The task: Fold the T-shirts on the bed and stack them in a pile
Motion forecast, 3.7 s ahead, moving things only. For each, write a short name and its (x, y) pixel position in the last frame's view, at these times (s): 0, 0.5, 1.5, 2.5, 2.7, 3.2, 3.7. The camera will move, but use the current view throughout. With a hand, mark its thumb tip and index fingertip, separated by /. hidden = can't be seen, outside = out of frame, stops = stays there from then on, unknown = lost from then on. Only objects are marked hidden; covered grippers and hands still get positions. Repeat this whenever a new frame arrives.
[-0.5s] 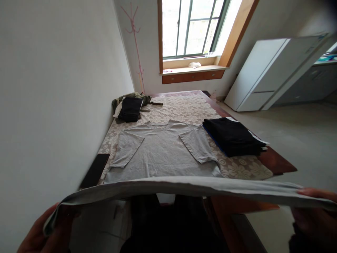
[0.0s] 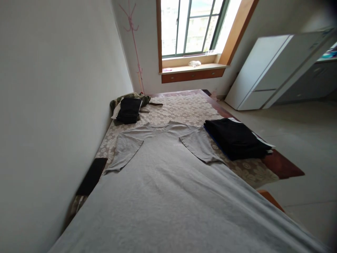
gray T-shirt: hidden (167, 169) (166, 157) (167, 158) (167, 158) (165, 154) (162, 155)

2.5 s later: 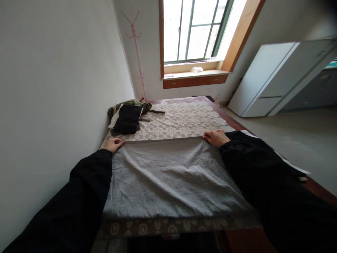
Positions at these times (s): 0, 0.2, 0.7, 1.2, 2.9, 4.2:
gray T-shirt: (171, 177) (171, 177) (169, 176) (165, 175) (164, 175) (165, 184)
left hand: (125, 143)/(123, 144) (124, 142)/(123, 142) (117, 158)/(115, 155) (97, 223)/(92, 212) (100, 215)/(95, 219) unknown
right hand: (204, 137)/(205, 140) (204, 137)/(205, 139) (217, 152)/(215, 149) (254, 215)/(244, 204) (245, 210)/(245, 207) (253, 211)/(262, 209)

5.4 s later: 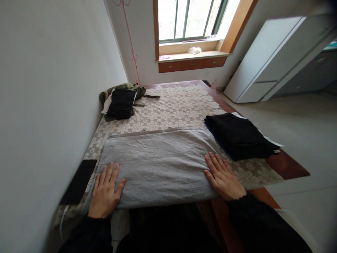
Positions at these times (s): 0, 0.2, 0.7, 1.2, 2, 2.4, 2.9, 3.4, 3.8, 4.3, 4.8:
gray T-shirt: (161, 167) (161, 167) (161, 167) (161, 167) (162, 166) (162, 167) (163, 164) (163, 156) stops
left hand: (121, 182)/(117, 166) (137, 178)/(134, 162) (131, 168)/(126, 155) (146, 164)/(146, 150) (103, 206)/(107, 193) (90, 207)/(98, 196) (70, 183)/(71, 179) (112, 145)/(111, 145) (113, 144)/(113, 145) (132, 152)/(134, 144) (157, 153)/(157, 141)
right hand: (209, 172)/(206, 156) (192, 169)/(191, 154) (197, 154)/(199, 142) (176, 159)/(174, 146) (230, 192)/(219, 180) (240, 187)/(229, 179) (249, 161)/(247, 158) (211, 136)/(212, 136) (211, 137)/(211, 135) (192, 147)/(187, 138) (165, 154)/(162, 142)

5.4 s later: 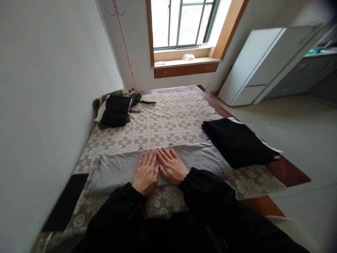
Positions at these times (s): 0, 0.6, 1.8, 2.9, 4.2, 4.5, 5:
gray T-shirt: (158, 166) (158, 166) (158, 166) (158, 166) (158, 166) (161, 167) (153, 171)
left hand: (158, 168)/(158, 154) (156, 169)/(158, 154) (133, 169)/(135, 155) (108, 168)/(111, 161) (99, 194)/(100, 183) (104, 190)/(99, 179) (85, 191)/(78, 183)
right hand: (161, 167)/(156, 152) (160, 169)/(156, 154) (190, 161)/(190, 147) (200, 161)/(201, 146) (200, 162)/(200, 148) (200, 162)/(200, 149) (208, 168)/(203, 161)

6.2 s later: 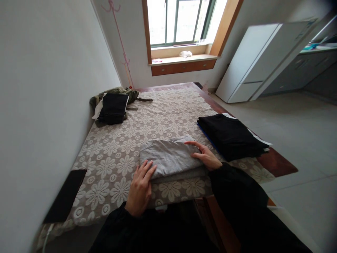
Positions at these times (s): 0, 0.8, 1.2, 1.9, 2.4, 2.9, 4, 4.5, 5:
gray T-shirt: (172, 159) (176, 161) (176, 160) (175, 161) (172, 158) (172, 158) (172, 158) (170, 160) (163, 151)
left hand: (146, 181)/(158, 166) (144, 182)/(156, 171) (145, 182)/(152, 179) (145, 183)/(149, 181) (154, 178)/(159, 173) (168, 161)/(165, 146) (150, 160)/(141, 148) (154, 149)/(150, 143) (148, 141)/(147, 133)
right hand: (191, 154)/(185, 145) (203, 161)/(194, 145) (203, 161)/(194, 145) (200, 161)/(194, 146) (197, 152)/(191, 137) (171, 155)/(167, 142) (171, 155)/(166, 142) (171, 155)/(166, 141) (178, 146)/(178, 135)

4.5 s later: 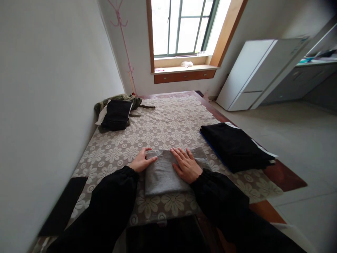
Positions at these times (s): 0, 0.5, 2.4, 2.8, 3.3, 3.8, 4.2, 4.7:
gray T-shirt: (175, 171) (167, 160) (162, 155) (159, 153) (159, 151) (162, 145) (161, 143) (159, 143)
left hand: (158, 158)/(153, 151) (152, 149)/(150, 141) (140, 141)/(142, 143) (138, 140)/(139, 143) (141, 143)/(139, 142) (141, 140)/(133, 134) (142, 143)/(137, 135) (140, 150)/(142, 140)
right hand: (174, 164)/(170, 149) (182, 155)/(181, 143) (192, 137)/(176, 144) (184, 144)/(175, 134) (180, 146)/(180, 128) (182, 139)/(185, 127) (182, 142)/(179, 133) (180, 147)/(175, 135)

